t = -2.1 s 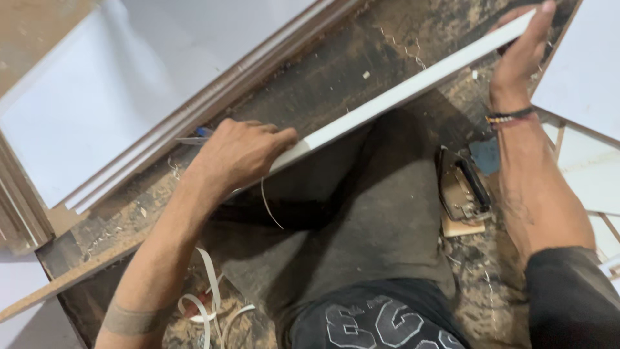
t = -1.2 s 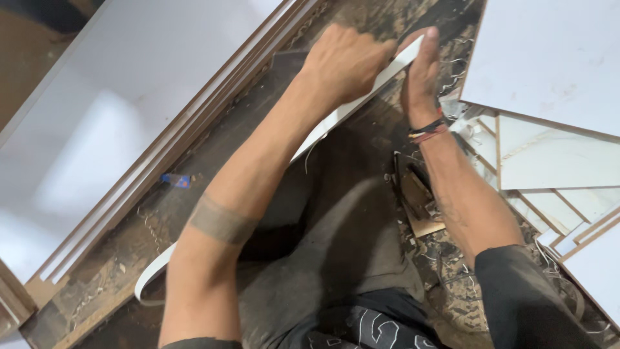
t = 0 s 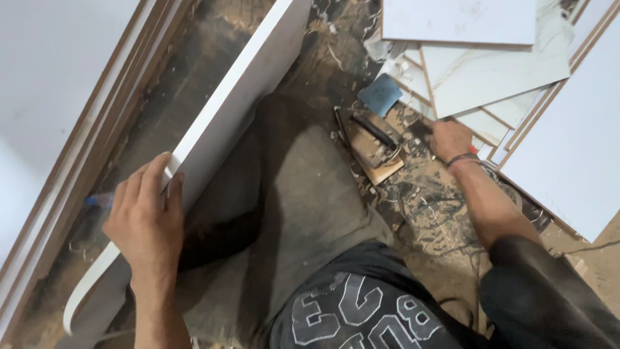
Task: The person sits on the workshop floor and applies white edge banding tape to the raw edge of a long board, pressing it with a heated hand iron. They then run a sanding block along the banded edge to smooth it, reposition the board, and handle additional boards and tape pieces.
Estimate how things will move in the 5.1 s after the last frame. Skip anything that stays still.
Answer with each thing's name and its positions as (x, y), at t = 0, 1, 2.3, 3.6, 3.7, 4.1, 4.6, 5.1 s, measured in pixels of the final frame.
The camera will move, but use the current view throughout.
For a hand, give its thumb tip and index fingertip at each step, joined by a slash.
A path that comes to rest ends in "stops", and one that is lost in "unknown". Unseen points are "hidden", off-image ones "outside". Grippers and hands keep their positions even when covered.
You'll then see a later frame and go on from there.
long white laminated board: (199, 160) (149, 237) (169, 190) (151, 216) (150, 212) (145, 226) (159, 204) (161, 194)
white edge banding tape: (184, 147) (126, 244) (173, 171) (169, 174) (169, 172) (165, 183) (177, 162) (174, 166)
metal hand iron with black handle: (370, 139) (370, 139) (370, 139) outside outside (192, 83) (118, 181) outside
flat dark metal blade: (421, 130) hidden (408, 148) stops
left hand: (181, 177)/(167, 159) outside/(54, 348) (124, 255)/(95, 236) (200, 113)/(182, 104) (201, 113)/(183, 104) (187, 133)/(173, 126) (142, 209)/(122, 208) (134, 209)/(121, 209)
right hand: (430, 135)/(434, 130) (137, 220)/(124, 227) (247, 45)/(231, 24) outside outside (144, 18)/(183, 13) (91, 136)/(115, 131) outside

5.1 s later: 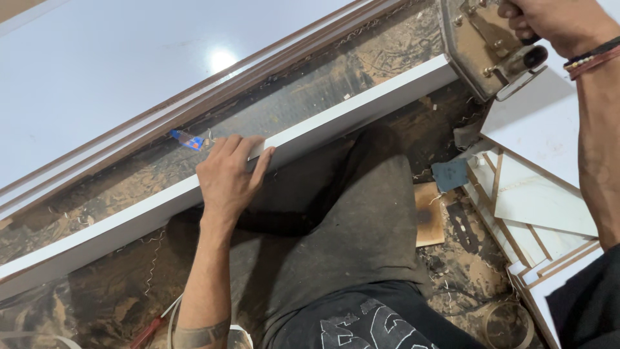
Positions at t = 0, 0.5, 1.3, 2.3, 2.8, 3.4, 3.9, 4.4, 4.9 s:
long white laminated board: (286, 150) (259, 168) (272, 158) (205, 197) (266, 163) (217, 190) (218, 188) (252, 169) (194, 205)
white edge banding tape: (276, 140) (256, 151) (249, 153) (199, 181) (240, 159) (201, 178) (204, 177) (226, 167) (197, 167)
metal hand iron with black handle: (489, 47) (298, 135) (474, 53) (230, 164) (481, 42) (256, 150) (263, 147) (470, 51) (282, 138)
left hand: (270, 148)/(260, 143) (251, 162)/(240, 153) (219, 174)/(207, 167) (191, 194)/(178, 186) (186, 191)/(175, 184) (190, 193)/(177, 186) (187, 194)/(174, 187) (184, 194)/(172, 185) (191, 181)/(174, 168)
right hand: outside/(509, 20) (284, 97)/(291, 96) (482, 15)/(485, 21) (210, 135)/(219, 120) outside (248, 109)/(259, 101) (260, 106)/(267, 92) outside/(488, 1) (282, 92)/(292, 84)

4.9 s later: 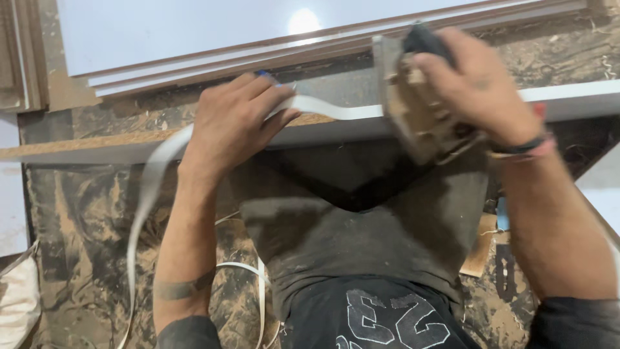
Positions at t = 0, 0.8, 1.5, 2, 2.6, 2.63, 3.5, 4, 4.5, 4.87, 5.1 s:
long white laminated board: (305, 134) (238, 140) (310, 133) (317, 130) (380, 126) (383, 126) (386, 125) (406, 117) (343, 124) (305, 129) (381, 119)
white edge banding tape: (305, 103) (412, 104) (296, 118) (301, 118) (359, 114) (361, 116) (365, 113) (293, 120) (311, 117) (298, 116) (367, 111)
metal hand iron with black handle: (424, 97) (554, 84) (405, 101) (395, 100) outside outside (497, 231) stops
left hand: (293, 114)/(285, 96) (394, 101)/(393, 81) (276, 127)/(274, 115) (271, 131)/(268, 115) (255, 134)/(250, 118) (254, 134)/(249, 119) (250, 133)/(248, 118) (263, 130)/(261, 116) (270, 129)/(265, 118) (268, 128)/(265, 115) (263, 127)/(259, 115)
right hand: (418, 58)/(425, 55) (564, 41)/(562, 41) (400, 66)/(406, 54) (375, 70)/(385, 62) outside outside unknown

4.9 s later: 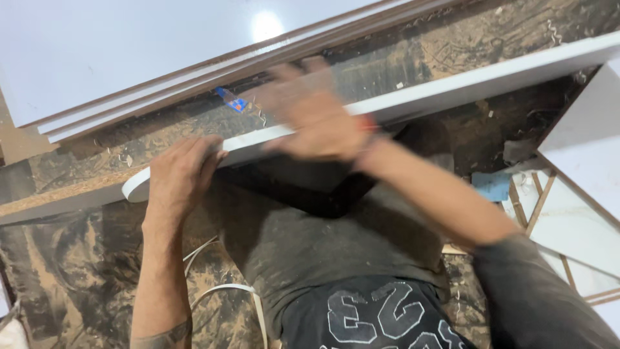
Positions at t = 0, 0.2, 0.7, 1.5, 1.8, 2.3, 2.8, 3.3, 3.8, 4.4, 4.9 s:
long white laminated board: (257, 152) (329, 128) (319, 136) (343, 131) (338, 129) (357, 118) (350, 102) (347, 86) (302, 104) (372, 73) (371, 75)
white edge banding tape: (252, 138) (320, 121) (285, 134) (308, 132) (325, 121) (242, 137) (328, 86) (283, 76) (247, 103) (312, 73) (310, 74)
left hand: (223, 155)/(217, 143) (218, 155)/(212, 144) (223, 159)/(216, 148) (220, 164)/(213, 150) (218, 161)/(211, 146) (125, 193)/(110, 181) (236, 149)/(228, 130) (177, 137)/(176, 130) (96, 180)/(90, 159) (292, 89)/(289, 81) (289, 92)/(284, 84)
right hand: (277, 146)/(259, 93) (223, 147)/(217, 124) (472, 24)/(462, 28) (534, 27)/(530, 25) (251, 170)/(234, 113) (308, 121)/(291, 104) (403, 73)/(404, 38) (399, 68)/(407, 26) (403, 43)/(410, 29) (469, 118)/(483, 111) (470, 165)/(467, 178)

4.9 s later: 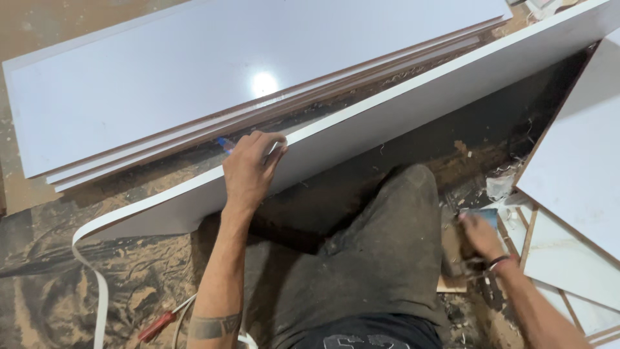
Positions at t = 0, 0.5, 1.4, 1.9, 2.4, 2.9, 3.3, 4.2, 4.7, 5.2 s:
long white laminated board: (358, 131) (351, 145) (294, 170) (322, 155) (294, 167) (277, 172) (289, 164) (259, 190) stops
white edge banding tape: (305, 131) (306, 144) (257, 165) (261, 161) (189, 191) (189, 191) (204, 183) (63, 251) (49, 261) (32, 280)
metal hand iron with black handle: (461, 250) (484, 84) (328, 131) (450, 77) (237, 168) (294, 135) (415, 83) (117, 223) (84, 246) (81, 253)
left hand: (287, 146)/(282, 140) (292, 153)/(283, 153) (263, 166)/(252, 167) (262, 164)/(252, 167) (207, 185)/(198, 183) (184, 199)/(176, 196) (184, 197)/(177, 194) (108, 224)/(102, 217) (107, 216)/(111, 216) (117, 212)/(121, 210)
right hand: (459, 208)/(458, 220) (495, 23)/(496, 49) (323, 85)/(332, 89) (456, 17)/(455, 30) (231, 115)/(253, 119) (303, 90)/(309, 88) (431, 24)/(425, 32) (97, 171)/(120, 168) (68, 185)/(84, 183) (66, 184)/(80, 183)

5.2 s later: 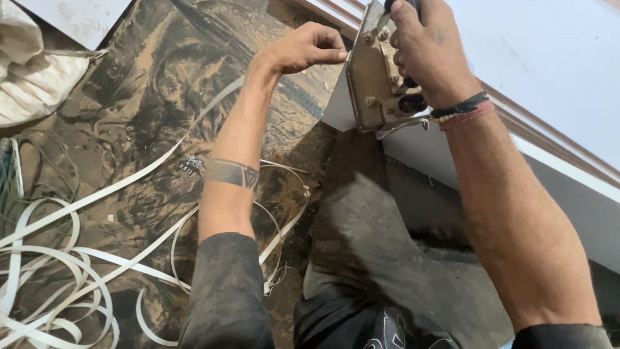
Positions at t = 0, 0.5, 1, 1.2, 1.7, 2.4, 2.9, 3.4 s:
long white laminated board: (533, 179) (533, 179) (533, 179) (533, 179) (508, 170) (486, 161) (534, 186) (562, 201)
white edge banding tape: (348, 56) (339, 40) (214, 106) (216, 173) stops
metal hand iron with black handle: (383, 76) (381, 72) (382, 74) (380, 72) (372, 69) (534, 161) (386, 79) (431, 104)
left hand: (351, 59)/(346, 58) (351, 39)/(339, 40) (301, 56)/(297, 42) (324, 66)/(340, 41) (336, 73)/(350, 44) (342, 67)/(343, 57) (309, 51)/(327, 44) (336, 67)/(340, 57)
right hand: (398, 5)/(394, 14) (398, 5)/(400, 18) (398, 6)/(401, 18) (397, 5)/(402, 19) outside/(394, 14) (568, 117)/(557, 132) (396, 15)/(404, 29) (447, 52)/(454, 63)

